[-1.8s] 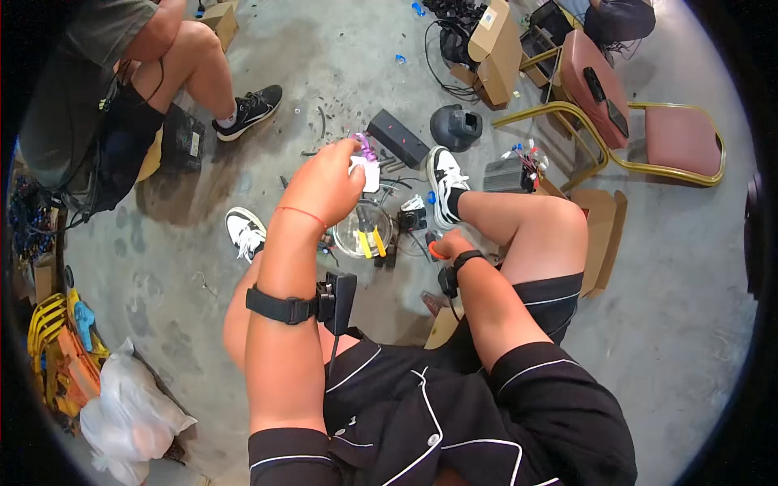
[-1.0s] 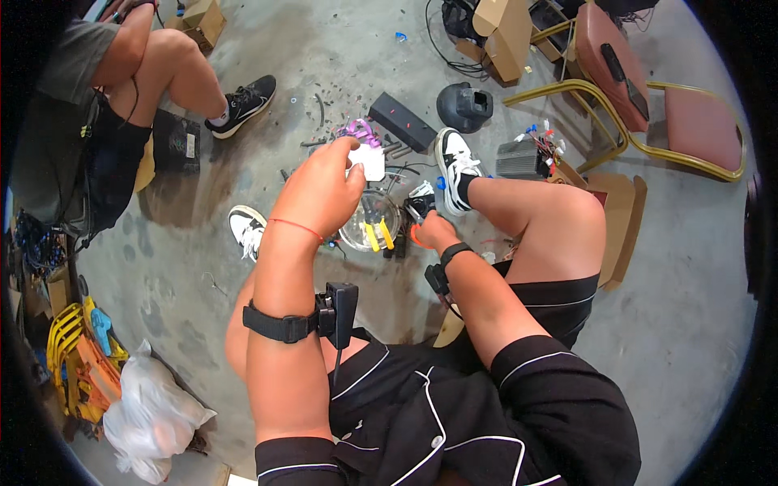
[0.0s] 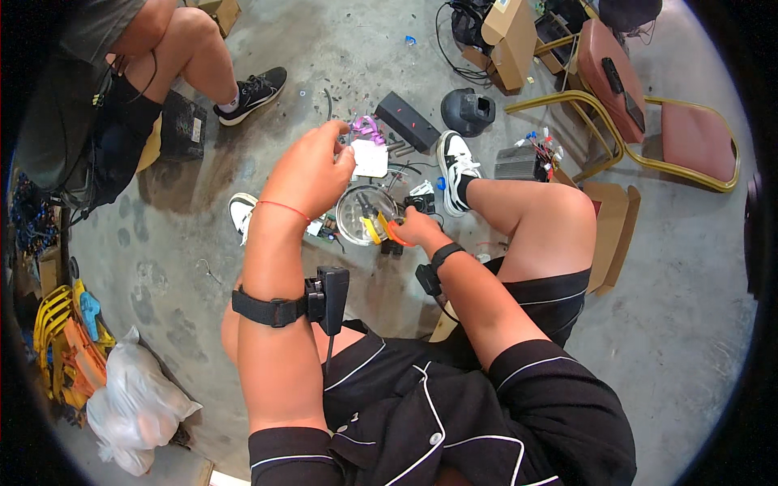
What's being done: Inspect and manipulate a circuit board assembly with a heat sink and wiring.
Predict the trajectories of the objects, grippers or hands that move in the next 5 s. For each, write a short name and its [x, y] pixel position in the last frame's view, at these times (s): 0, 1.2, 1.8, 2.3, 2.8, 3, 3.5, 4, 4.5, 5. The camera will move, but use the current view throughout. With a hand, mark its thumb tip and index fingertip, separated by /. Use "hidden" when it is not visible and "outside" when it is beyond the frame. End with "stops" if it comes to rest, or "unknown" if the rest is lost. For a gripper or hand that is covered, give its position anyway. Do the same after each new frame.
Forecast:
green circuit board with heat sink and wires: [322, 228] [322, 228] [322, 228] [322, 228] [322, 228] [321, 227] [317, 225] [304, 203] [331, 99] [356, 29]
scissors with orange and yellow handles: [395, 227] [392, 244] [390, 243] [384, 229] [340, 248] [333, 256] [344, 242] [370, 220] [435, 185] [426, 167]
left hand: [348, 148]/[343, 132] [362, 157]/[359, 139] [348, 155]/[344, 136] [311, 152]/[305, 134] [313, 156]/[307, 135] [308, 159]/[302, 138] [304, 161]/[299, 142] [300, 150]/[294, 133] [284, 86]/[319, 96] [275, 65]/[326, 76]
right hand: [391, 225]/[410, 217] [386, 246]/[394, 234] [387, 246]/[394, 233] [381, 231]/[389, 219] [335, 248]/[337, 238] [330, 248]/[331, 240] [342, 244]/[346, 229] [367, 226]/[368, 208] [436, 202]/[419, 162] [427, 196]/[413, 141]

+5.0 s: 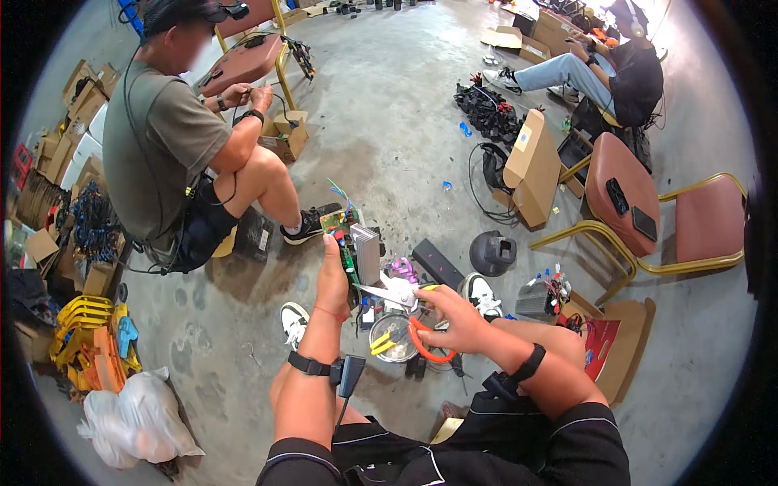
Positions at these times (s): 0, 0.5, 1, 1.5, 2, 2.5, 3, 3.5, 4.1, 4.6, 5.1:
green circuit board with heat sink and wires: [355, 252] [344, 259] [331, 258] [340, 257] [359, 262] [399, 277] [430, 272] [437, 268] [437, 269] [443, 263] [448, 260]
scissors with orange and yellow handles: [422, 316] [417, 313] [412, 310] [436, 328] [423, 325] [417, 322] stops
left hand: [324, 234]/[361, 239] [309, 237]/[357, 237] [321, 252]/[322, 229] [312, 243]/[330, 244] [339, 242]/[345, 237] [372, 258]/[373, 248] [377, 267]/[388, 250] [355, 264]/[378, 251] [356, 277]/[367, 255] [360, 278]/[376, 242] [362, 275]/[379, 243]
right hand: [422, 336]/[417, 295] [412, 336]/[415, 295] [398, 329]/[406, 289] [443, 334]/[449, 324] [431, 336]/[435, 328] [395, 297]/[399, 292] [394, 296]/[404, 301] [394, 305]/[420, 304] [394, 308]/[416, 301] [396, 312]/[415, 245] [404, 309]/[416, 244]

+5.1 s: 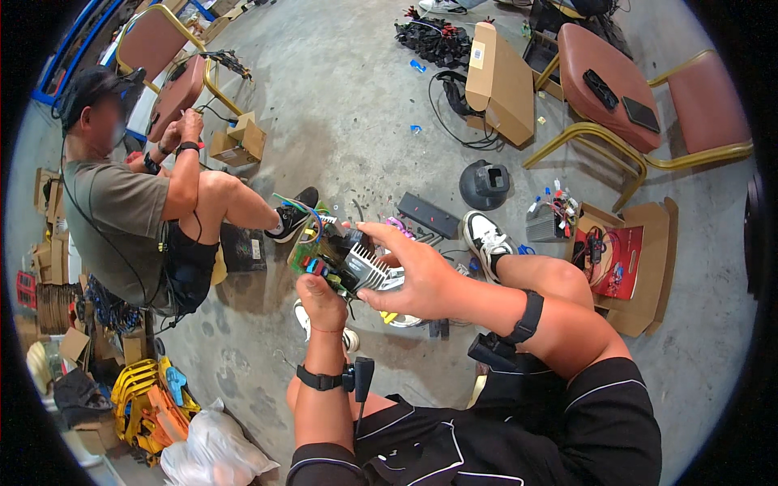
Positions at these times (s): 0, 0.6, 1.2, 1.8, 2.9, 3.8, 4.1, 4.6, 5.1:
green circuit board with heat sink and wires: [344, 259] [346, 256] [351, 256] [355, 263] [345, 250] [367, 239] [370, 241] [370, 235] [368, 233]
left hand: [302, 280]/[328, 229] [307, 265]/[332, 248] [327, 277]/[336, 237] [312, 250]/[356, 241] [343, 256]/[323, 240] [383, 249]/[348, 234] [393, 252]/[357, 235] [388, 249]/[353, 231] [388, 239]/[358, 227]
right hand: [367, 297]/[358, 223] [363, 295]/[360, 224] [358, 290]/[367, 254] [360, 260]/[400, 262] [375, 271]/[368, 242] [389, 260]/[393, 235] [393, 272]/[401, 243] [390, 267]/[399, 241] [392, 265]/[399, 237]

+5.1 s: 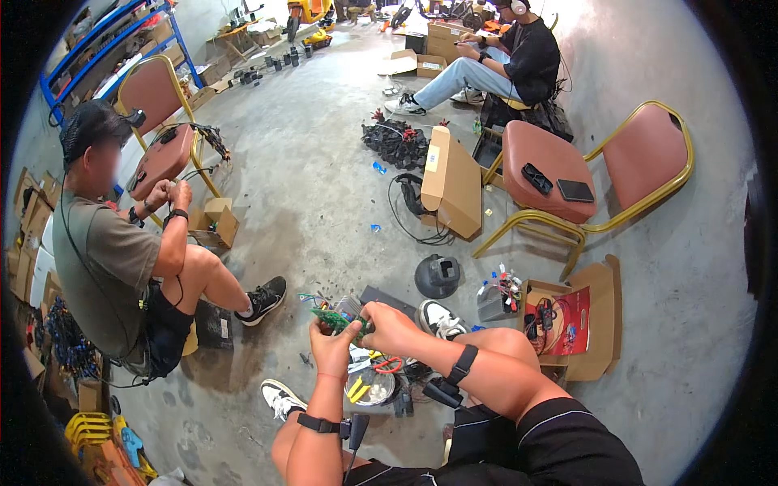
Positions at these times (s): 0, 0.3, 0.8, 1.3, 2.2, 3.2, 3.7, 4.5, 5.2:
green circuit board with heat sink and wires: [339, 317] [337, 321] [336, 327] [330, 318] [320, 330] [318, 328] [320, 327] [324, 342] [318, 340]
left hand: [357, 322]/[329, 312] [355, 327]/[327, 315] [354, 331]/[328, 322] [323, 324]/[311, 304] [307, 346]/[314, 298] [318, 345]/[304, 295] [263, 323]/[301, 293] [284, 317]/[317, 310] [269, 325]/[301, 310]
right hand: [361, 344]/[366, 320] [359, 350]/[368, 327] [356, 357]/[369, 330] [355, 335]/[366, 286] [345, 364]/[350, 321] [343, 357]/[343, 304] [343, 356]/[345, 302] [353, 360]/[327, 314] [351, 352]/[333, 325]

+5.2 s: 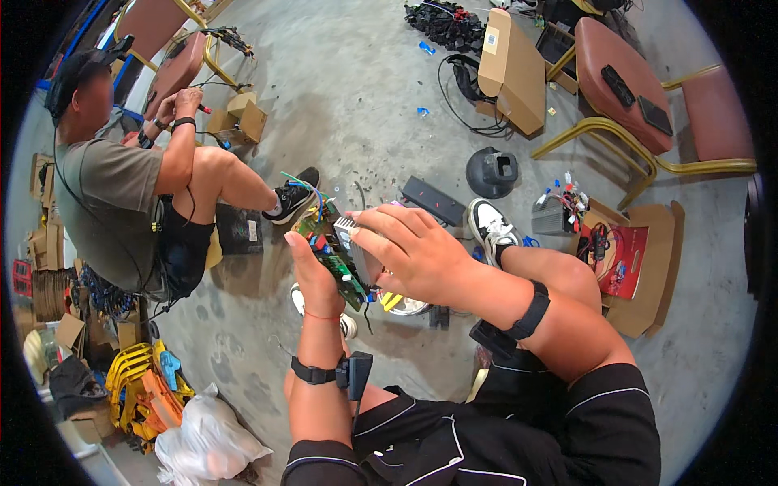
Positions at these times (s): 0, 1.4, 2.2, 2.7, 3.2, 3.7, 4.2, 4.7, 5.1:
green circuit board with heat sink and wires: [342, 252] [375, 267] [363, 272] [360, 277] [358, 267] [343, 252] [336, 257] [336, 265] [337, 281]
left hand: [281, 234]/[324, 211] [325, 223]/[374, 223] [312, 228]/[368, 228] [303, 232]/[366, 225] [311, 232]/[344, 225] [307, 256]/[325, 217] [291, 271]/[305, 216] [293, 305]/[295, 227] [306, 352]/[287, 239]
right hand: [384, 268]/[360, 235] [408, 276]/[371, 219] [398, 282]/[356, 225] [398, 282]/[349, 229] [397, 278]/[354, 226] [355, 264]/[368, 238] [361, 293]/[388, 269] [369, 305]/[388, 280] [368, 310]/[387, 281]

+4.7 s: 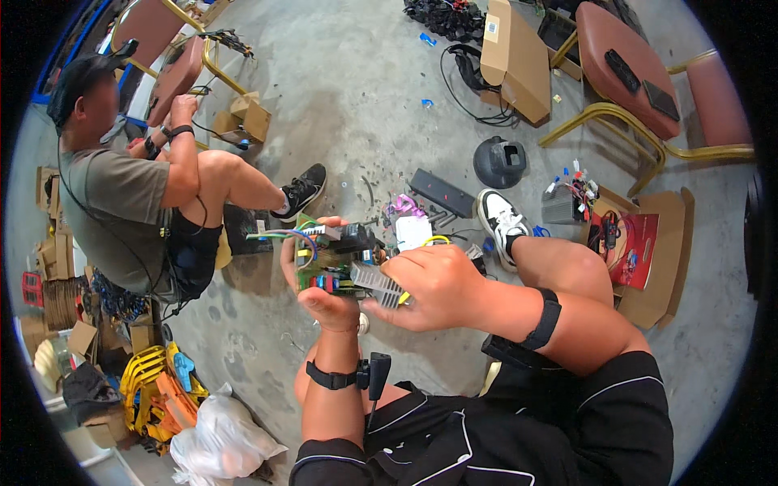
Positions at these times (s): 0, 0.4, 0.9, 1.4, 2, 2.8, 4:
green circuit board with heat sink and wires: [342, 262] [342, 279] [344, 262] [353, 260] [352, 254] [365, 254] [416, 290]
left hand: [299, 304]/[300, 225] [312, 351]/[291, 238] [304, 296]/[301, 215] [314, 290]/[318, 213] [295, 250]/[352, 216] [311, 234]/[349, 210] [432, 317]/[433, 262]
right hand: [376, 301]/[395, 276] [375, 307]/[394, 277] [371, 305]/[392, 271] [370, 297]/[404, 277] [368, 303]/[403, 286] [385, 288]/[409, 272] [406, 340]/[403, 342]

